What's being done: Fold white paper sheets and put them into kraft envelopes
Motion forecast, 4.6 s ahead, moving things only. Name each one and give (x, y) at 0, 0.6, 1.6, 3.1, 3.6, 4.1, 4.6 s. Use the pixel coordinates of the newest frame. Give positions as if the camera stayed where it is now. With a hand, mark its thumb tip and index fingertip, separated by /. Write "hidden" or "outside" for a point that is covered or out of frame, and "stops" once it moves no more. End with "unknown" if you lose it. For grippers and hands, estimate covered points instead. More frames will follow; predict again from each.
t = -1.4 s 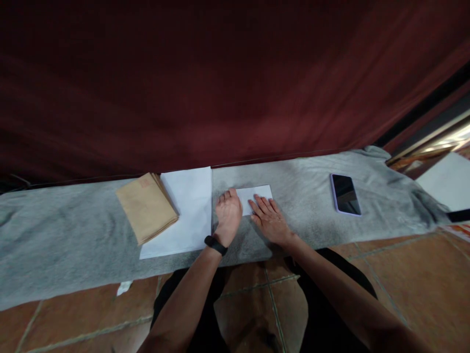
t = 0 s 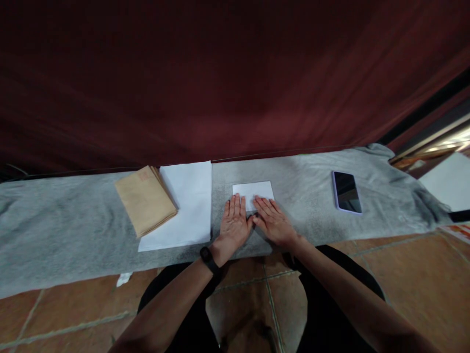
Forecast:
left hand: (253, 217)/(243, 199) (262, 210)/(259, 193) (258, 215)/(259, 199) (250, 202)/(246, 187) (250, 202)/(239, 187) stops
right hand: (256, 219)/(254, 200) (258, 220)/(254, 206) (265, 208)/(263, 195) (260, 209)/(260, 194) (266, 204)/(270, 189) (261, 206)/(258, 193) (265, 200)/(265, 187)

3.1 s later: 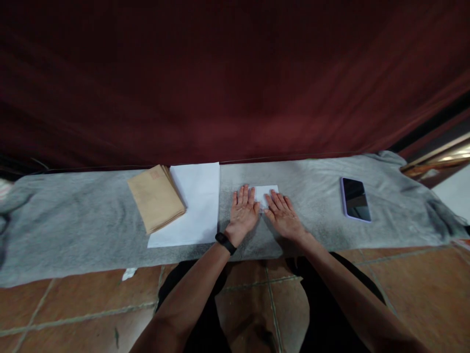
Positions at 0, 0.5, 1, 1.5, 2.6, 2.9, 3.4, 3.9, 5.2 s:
left hand: (257, 204)/(253, 189) (256, 204)/(246, 189) (257, 204)/(246, 189) (256, 203)/(247, 189) (267, 216)/(258, 197) (266, 216)/(258, 197) (265, 215)/(258, 197) (262, 212)/(254, 195) (255, 222)/(244, 207)
right hand: (266, 212)/(267, 197) (273, 207)/(277, 192) (268, 208)/(265, 195) (272, 203)/(272, 189) (278, 201)/(279, 188) (279, 200)/(281, 186) (269, 208)/(266, 194) (277, 202)/(277, 190) (273, 221)/(277, 205)

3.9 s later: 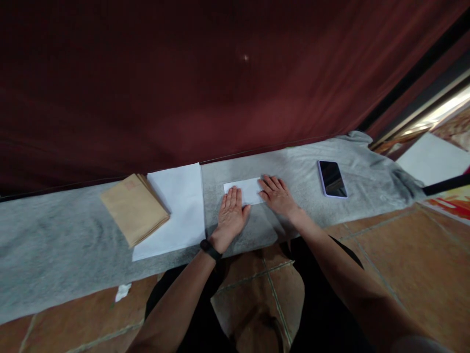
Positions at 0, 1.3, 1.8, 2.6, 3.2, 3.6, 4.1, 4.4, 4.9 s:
small folded white paper sheet: (244, 193) (244, 193) (244, 193) (244, 193) (239, 192) (238, 183) (247, 195) (244, 198) (243, 199)
left hand: (248, 206)/(239, 190) (242, 216)/(230, 204) (251, 209)/(250, 194) (245, 204)/(238, 190) (250, 198)/(246, 188) (226, 187)/(235, 183) (227, 201)/(223, 187) (225, 204)/(224, 192) (231, 204)/(230, 196)
right hand: (262, 194)/(260, 182) (259, 212)/(262, 196) (251, 205)/(250, 192) (264, 193)/(262, 190) (260, 185)/(254, 184) (261, 187)/(259, 184) (267, 193)/(263, 187) (264, 196)/(260, 187) (249, 212)/(244, 200)

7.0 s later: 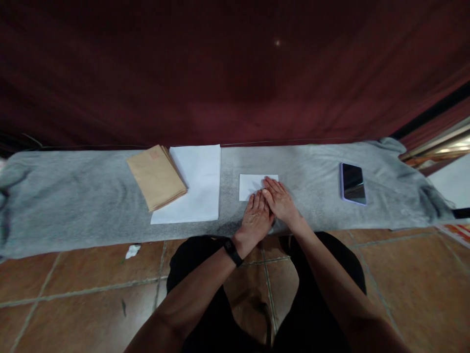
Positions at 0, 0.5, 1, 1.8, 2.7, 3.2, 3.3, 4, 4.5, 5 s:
left hand: (272, 214)/(268, 195) (263, 200)/(262, 184) (257, 192)/(253, 179) (260, 193)/(259, 180) (253, 190)/(246, 177) (249, 192)/(242, 178) (248, 192)/(242, 178) (243, 188)/(233, 175) (246, 194)/(247, 181) (256, 199)/(260, 187)
right hand: (265, 193)/(262, 182) (266, 193)/(264, 181) (266, 197)/(266, 184) (260, 190)/(260, 180) (265, 190)/(269, 177) (270, 190)/(274, 177) (271, 190)/(276, 177) (274, 190)/(276, 178) (274, 191)/(277, 178) (265, 200)/(259, 186)

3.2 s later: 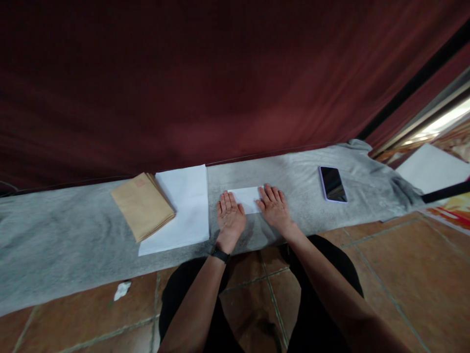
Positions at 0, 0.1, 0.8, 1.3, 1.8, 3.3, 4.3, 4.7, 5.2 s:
left hand: (238, 206)/(230, 194) (237, 207)/(230, 194) (232, 204)/(221, 192) (234, 209)/(235, 196) (245, 213)/(249, 200) (236, 203)/(226, 188) unknown
right hand: (258, 202)/(261, 188) (260, 202)/(262, 188) (262, 202)/(263, 189) (262, 202)/(263, 189) (255, 212)/(247, 200) (250, 215)/(250, 198) (267, 196)/(266, 194) (266, 203)/(265, 202) (266, 205)/(265, 205)

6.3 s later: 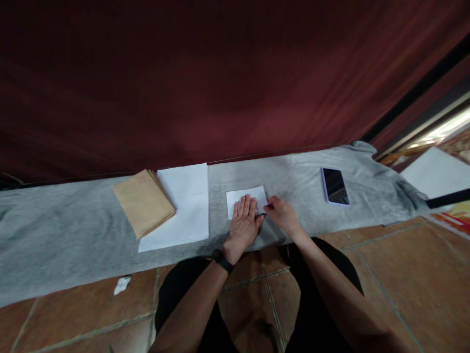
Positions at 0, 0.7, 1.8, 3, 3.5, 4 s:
left hand: (261, 217)/(255, 200) (254, 219)/(255, 200) (245, 214)/(239, 200) (250, 207)/(247, 192) (250, 207)/(242, 192) (251, 207)/(242, 192)
right hand: (267, 207)/(266, 206) (249, 211)/(249, 197) (260, 208)/(263, 195) (256, 205)/(256, 193) (262, 203)/(262, 190) (265, 199)/(264, 194)

